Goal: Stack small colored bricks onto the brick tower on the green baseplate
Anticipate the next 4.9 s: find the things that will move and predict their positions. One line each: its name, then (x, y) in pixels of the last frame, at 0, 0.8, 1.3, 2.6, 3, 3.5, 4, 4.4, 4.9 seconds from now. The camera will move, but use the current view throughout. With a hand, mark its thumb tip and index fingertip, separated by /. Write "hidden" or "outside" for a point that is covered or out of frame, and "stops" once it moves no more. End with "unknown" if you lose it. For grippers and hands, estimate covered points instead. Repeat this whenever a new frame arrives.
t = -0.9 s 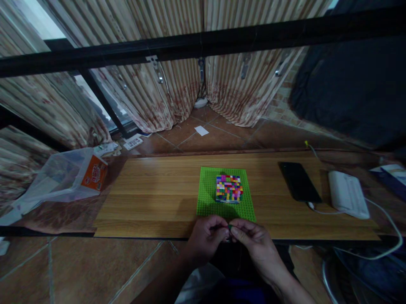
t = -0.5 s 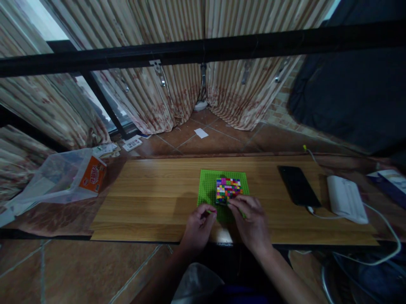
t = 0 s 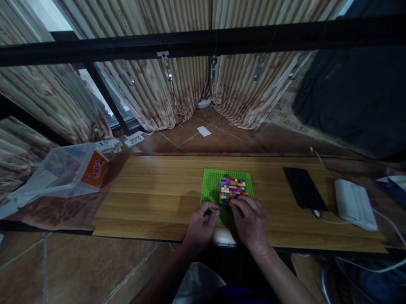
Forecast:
left hand: (218, 212)/(218, 212) (218, 212)/(218, 212) (218, 202)/(216, 202) (225, 183)/(225, 187) (225, 184)/(224, 184) (224, 185)/(222, 186) (228, 198)/(222, 194) (231, 197)/(224, 191) (222, 189)/(223, 182)
right hand: (233, 204)/(230, 203) (235, 210)/(229, 203) (236, 214)/(230, 205) (249, 220)/(242, 214) (251, 219)/(244, 213) (248, 219)/(241, 214) (248, 219)/(241, 215) (271, 216)/(262, 209) (253, 176)/(238, 174)

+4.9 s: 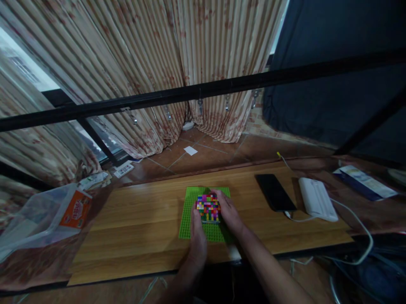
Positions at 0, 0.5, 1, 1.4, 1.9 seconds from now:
left hand: (195, 209)/(200, 200) (191, 193)/(203, 189) (199, 194)/(204, 188) (203, 197)/(200, 188) (206, 195)/(197, 182)
right hand: (220, 192)/(211, 190) (234, 205)/(225, 198) (222, 198)/(215, 188) (214, 193)/(210, 183) (262, 210)/(255, 204)

